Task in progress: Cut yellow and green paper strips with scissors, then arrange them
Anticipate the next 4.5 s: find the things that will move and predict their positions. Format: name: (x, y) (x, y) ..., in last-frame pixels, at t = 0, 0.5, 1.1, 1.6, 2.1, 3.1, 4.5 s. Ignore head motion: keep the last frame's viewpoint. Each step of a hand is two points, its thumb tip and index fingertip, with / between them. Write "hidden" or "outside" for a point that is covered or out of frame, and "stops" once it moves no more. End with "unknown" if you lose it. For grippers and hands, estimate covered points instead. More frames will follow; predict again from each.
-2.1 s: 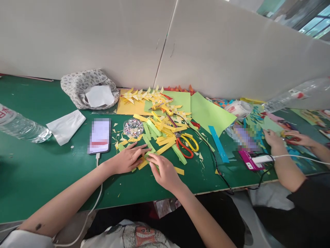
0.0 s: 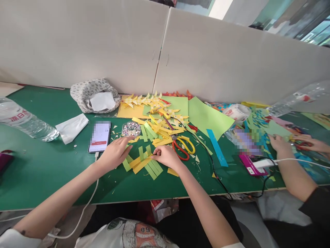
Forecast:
woven yellow and green paper strips: (144, 161) (146, 153) (143, 152) (143, 153) (143, 154) (146, 157) (147, 151)
left hand: (131, 147)/(136, 139) (148, 153)/(147, 142) (145, 147)/(146, 144) (145, 146)/(144, 146) (145, 145)/(142, 147) (146, 151)/(146, 144) (145, 145)/(145, 144)
right hand: (152, 157)/(155, 156) (153, 150)/(154, 152) (149, 149)/(151, 149) (151, 147)/(150, 147) (150, 148)/(149, 149) (150, 152)/(151, 145) (150, 151)/(152, 141)

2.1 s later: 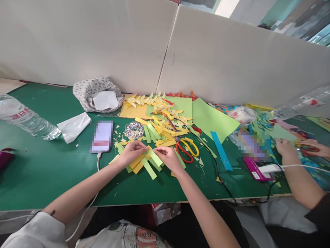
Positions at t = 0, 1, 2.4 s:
right hand: (153, 150)/(152, 151) (154, 154)/(154, 147) (154, 153)/(155, 143)

